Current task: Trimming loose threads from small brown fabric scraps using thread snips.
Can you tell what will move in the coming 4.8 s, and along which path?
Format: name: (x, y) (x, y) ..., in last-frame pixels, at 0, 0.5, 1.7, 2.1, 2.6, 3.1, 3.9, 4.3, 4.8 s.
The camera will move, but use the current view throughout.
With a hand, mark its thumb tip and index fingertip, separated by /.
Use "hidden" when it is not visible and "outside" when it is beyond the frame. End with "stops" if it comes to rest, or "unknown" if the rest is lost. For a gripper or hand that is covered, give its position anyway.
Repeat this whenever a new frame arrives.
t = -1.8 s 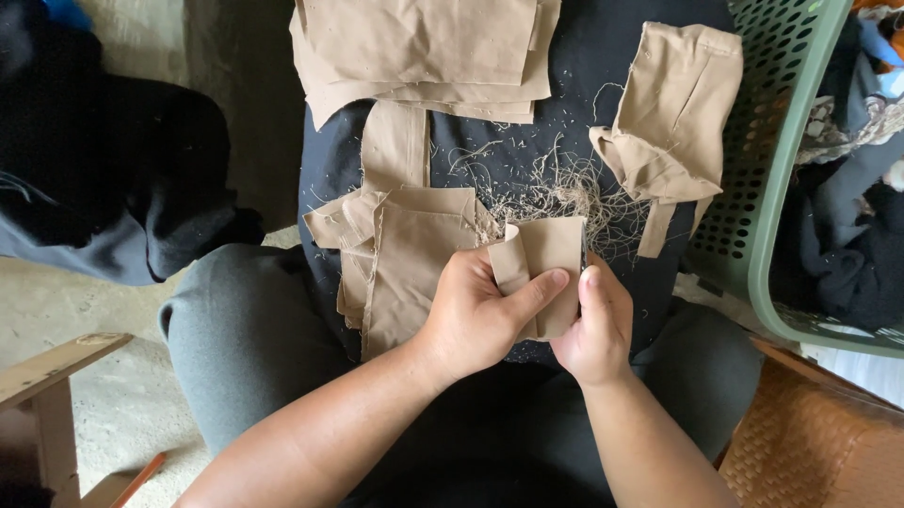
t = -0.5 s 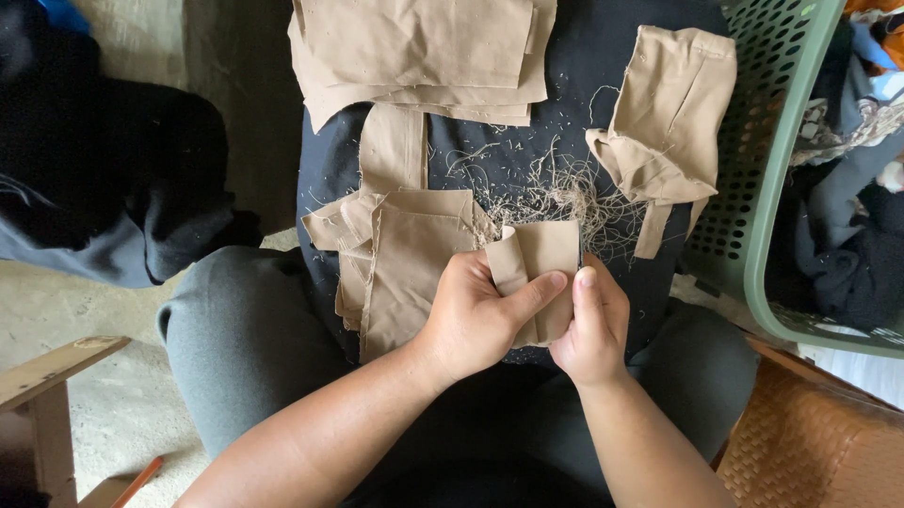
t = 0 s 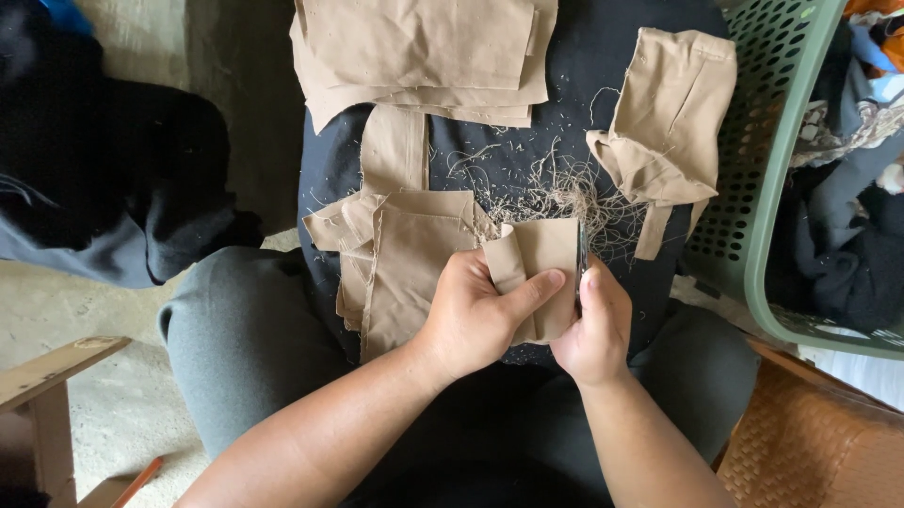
small brown fabric scrap: (540, 262) (543, 265) (545, 281) (544, 260) (543, 236) (549, 230) (548, 228) (548, 220) (583, 253)
metal thread snips: (582, 254) (585, 265) (628, 253) (667, 240) (662, 228) (674, 224) (698, 227) (670, 234) (646, 240)
left hand: (554, 276)/(538, 294) (555, 280)/(541, 302) (545, 291)/(535, 304) (503, 253)/(502, 266) (505, 201)/(504, 217) (473, 214)/(484, 214) (441, 195)/(490, 178) (472, 215)/(517, 166) (552, 259)/(594, 202)
right hand: (597, 262)/(546, 270) (592, 266)/(548, 257) (575, 276)/(580, 266) (624, 272)/(627, 272) (627, 253)/(625, 254) (652, 236)/(637, 224) (672, 243)/(675, 232) (640, 254)/(645, 240) (624, 263)/(617, 237)

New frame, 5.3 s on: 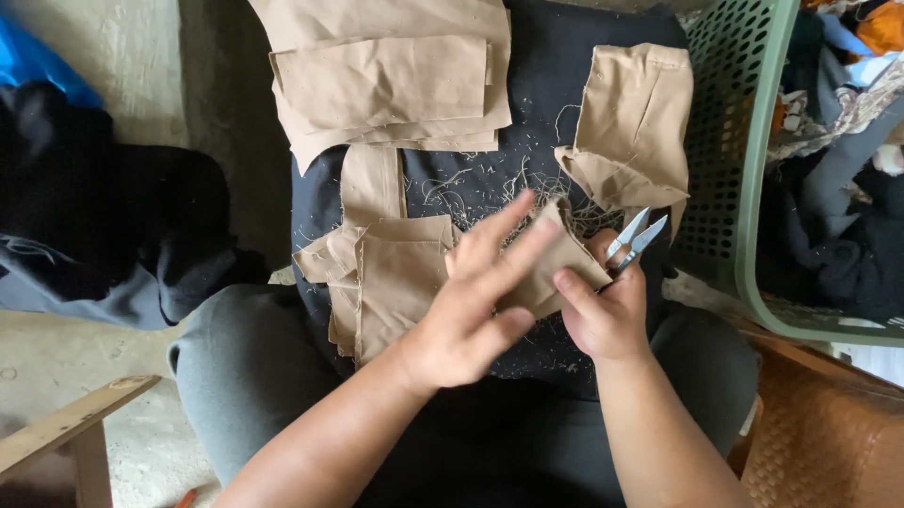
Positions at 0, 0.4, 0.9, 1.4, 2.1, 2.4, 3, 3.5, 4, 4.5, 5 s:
small brown fabric scrap: (554, 265) (524, 291) (528, 270) (526, 264) (522, 263) (526, 262) (531, 260) (531, 262) (527, 283) stops
metal thread snips: (630, 246) (624, 245) (641, 240) (645, 244) (668, 247) (672, 245) (645, 245) (654, 247) (656, 251) (651, 249) (628, 250)
left hand: (526, 317)/(546, 227) (511, 278)/(513, 215) (502, 274)/(499, 276) (511, 263)/(500, 241) (484, 240)/(498, 242) (492, 242)/(506, 237) (519, 259)/(525, 250) (485, 240)/(500, 248) (510, 250)/(516, 251) (499, 240)/(500, 269) (515, 261)/(510, 253)
right hand: (562, 274)/(584, 271) (538, 297)/(592, 285) (552, 267)/(605, 268) (557, 263)/(604, 269) (581, 255)/(629, 268) (582, 255)/(636, 266) (561, 264)/(611, 273) (574, 258)/(618, 274) (574, 261)/(621, 274) (565, 266)/(615, 279) (551, 283)/(601, 286)

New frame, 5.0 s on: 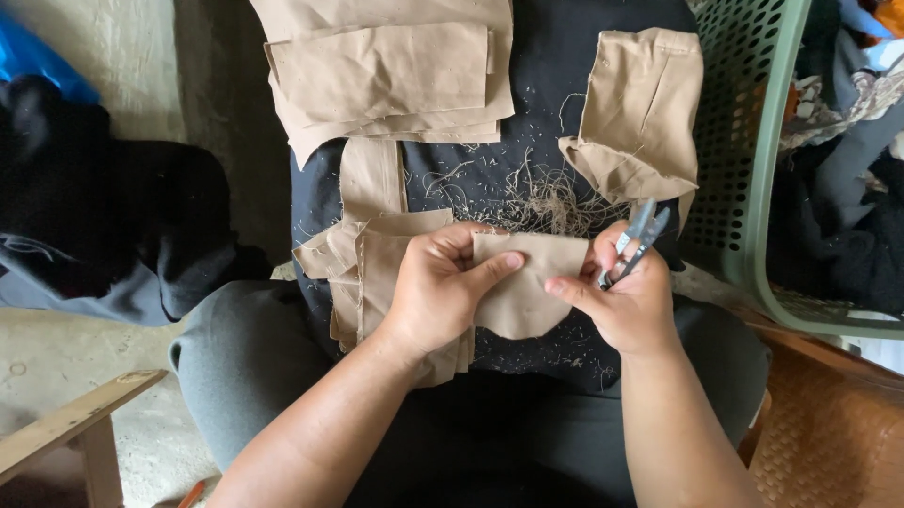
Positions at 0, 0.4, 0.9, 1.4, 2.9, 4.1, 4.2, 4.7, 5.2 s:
small brown fabric scrap: (525, 284) (527, 270) (525, 265) (528, 272) (521, 283) (535, 275) (525, 277) (520, 258) (526, 273)
metal thread snips: (634, 244) (640, 246) (640, 249) (651, 255) (656, 243) (644, 240) (647, 244) stops
left hand: (517, 256)/(513, 248) (508, 243)/(507, 230) (531, 272)/(515, 234) (528, 271)/(517, 255) (515, 249)/(532, 274) (517, 259)/(515, 253) (511, 242)/(513, 237) (532, 275)/(531, 241) (526, 253)/(534, 241)
right hand: (555, 279)/(606, 281) (554, 273)/(604, 279) (554, 276)/(610, 279) (563, 262)/(618, 282) (567, 266)/(617, 278) (559, 249)/(608, 269) (562, 257)/(608, 273) stops

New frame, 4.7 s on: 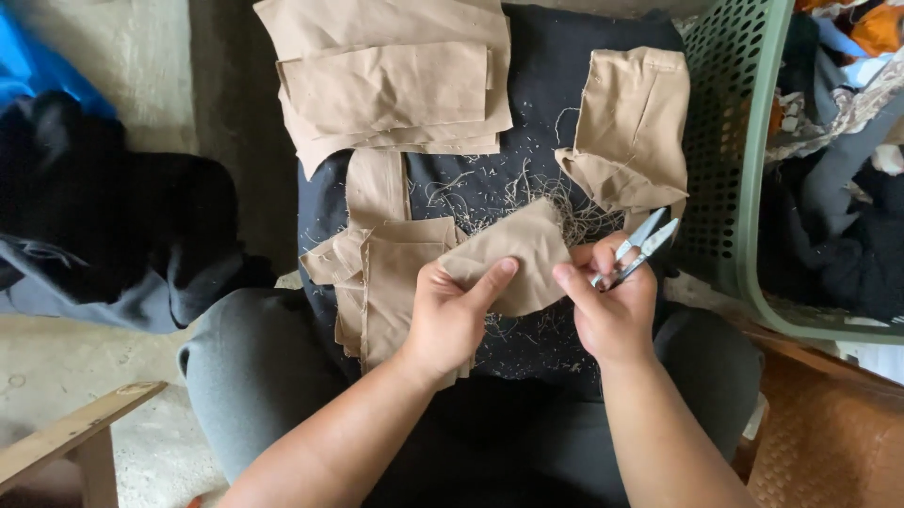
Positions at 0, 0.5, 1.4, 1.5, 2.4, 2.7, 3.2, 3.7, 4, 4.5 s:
small brown fabric scrap: (513, 260) (519, 275) (525, 288) (533, 288) (547, 250) (548, 264) (540, 270) (517, 255) (522, 255) (509, 264)
metal thread snips: (636, 250) (637, 250) (651, 247) (660, 247) (687, 245) (677, 247) (665, 247) (628, 247) (630, 253) (611, 251)
left hand: (524, 274)/(523, 243) (518, 254)/(526, 243) (511, 256)/(522, 279) (529, 268)/(530, 268) (530, 293)/(467, 221) (541, 309)/(557, 303) (529, 287)/(538, 261) (513, 271)/(524, 231) (522, 278)/(537, 238) (475, 267)/(466, 195)
right hand: (557, 264)/(604, 276) (558, 263)/(606, 279) (564, 254)/(615, 271) (575, 248)/(623, 267) (593, 235)/(646, 259) (581, 242)/(634, 264) (570, 246)/(619, 267) (540, 267)/(592, 267) (540, 267)/(594, 266) (521, 281)/(574, 276)

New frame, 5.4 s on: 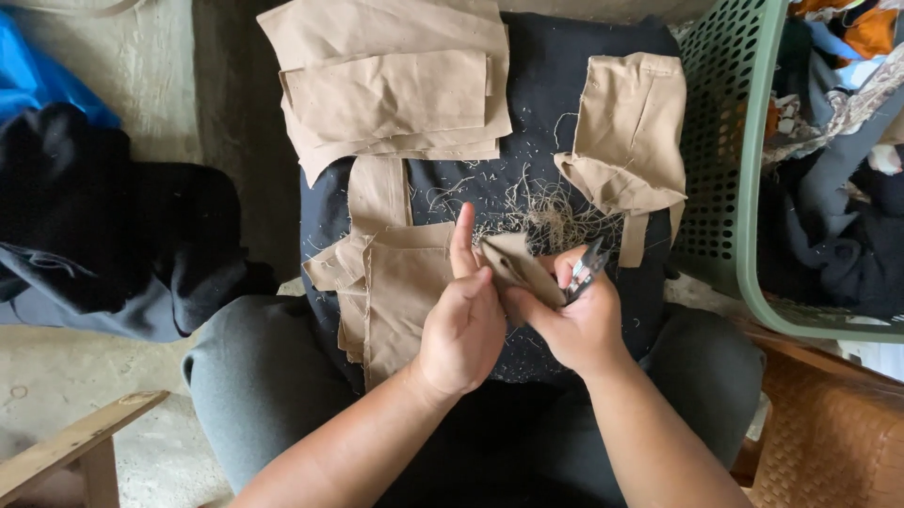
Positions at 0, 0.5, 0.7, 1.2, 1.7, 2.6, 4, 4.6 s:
small brown fabric scrap: (520, 271) (527, 270) (515, 265) (522, 261) (523, 271) (506, 261) (505, 266) (486, 255)
metal thread snips: (583, 272) (603, 260) (600, 265) (622, 258) (627, 255) (605, 275) (634, 300) (636, 297)
left hand: (485, 275)/(462, 207) (529, 279)/(527, 251) (500, 258)/(498, 247) (488, 249)/(493, 229) (488, 265)/(488, 256) (478, 247)/(473, 224) (517, 288)/(460, 206) (533, 288)/(537, 295)
right hand: (510, 295)/(558, 295) (529, 281)/(578, 290) (518, 287)/(571, 291) (533, 271)/(587, 277) (546, 275)/(599, 272) (527, 287)/(572, 298) (545, 291)/(599, 312) (545, 298)/(596, 305)

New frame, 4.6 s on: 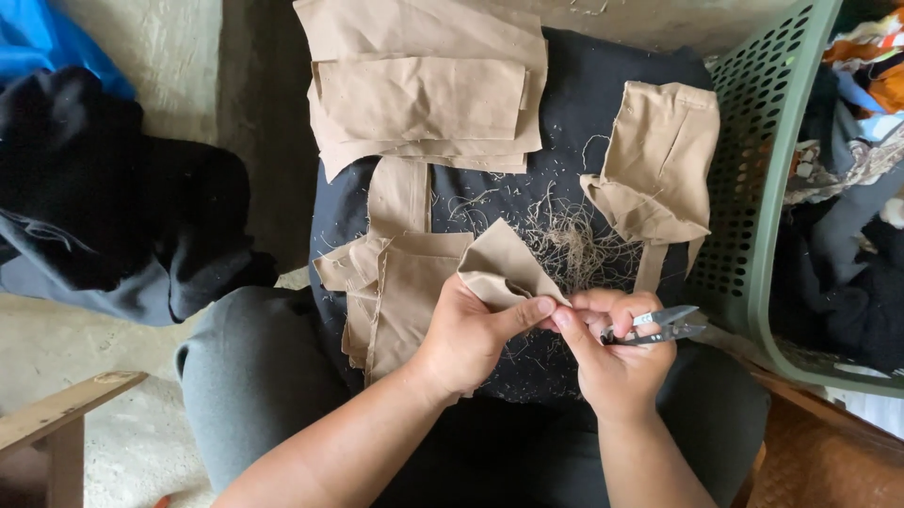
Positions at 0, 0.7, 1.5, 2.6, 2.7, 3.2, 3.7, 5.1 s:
small brown fabric scrap: (507, 268) (525, 272) (541, 283) (514, 269) (513, 269) (520, 268) (524, 265) (560, 277)
metal thread snips: (655, 326) (629, 314) (654, 310) (629, 325) (627, 326) (631, 321) (629, 316) (687, 281)
left hand: (556, 307)/(558, 315) (525, 337)/(532, 308) (516, 267)/(527, 266) (540, 295)/(535, 268) (545, 307)/(532, 279) (556, 310)/(545, 278) (554, 303)/(508, 226) (532, 280)/(523, 251)
right hand: (561, 317)/(613, 330) (565, 310)/(567, 302) (591, 295)/(585, 301) (566, 310)/(571, 304) (564, 310)/(570, 307) (559, 314)/(560, 304) (562, 311)/(554, 308) (656, 294)/(645, 271)

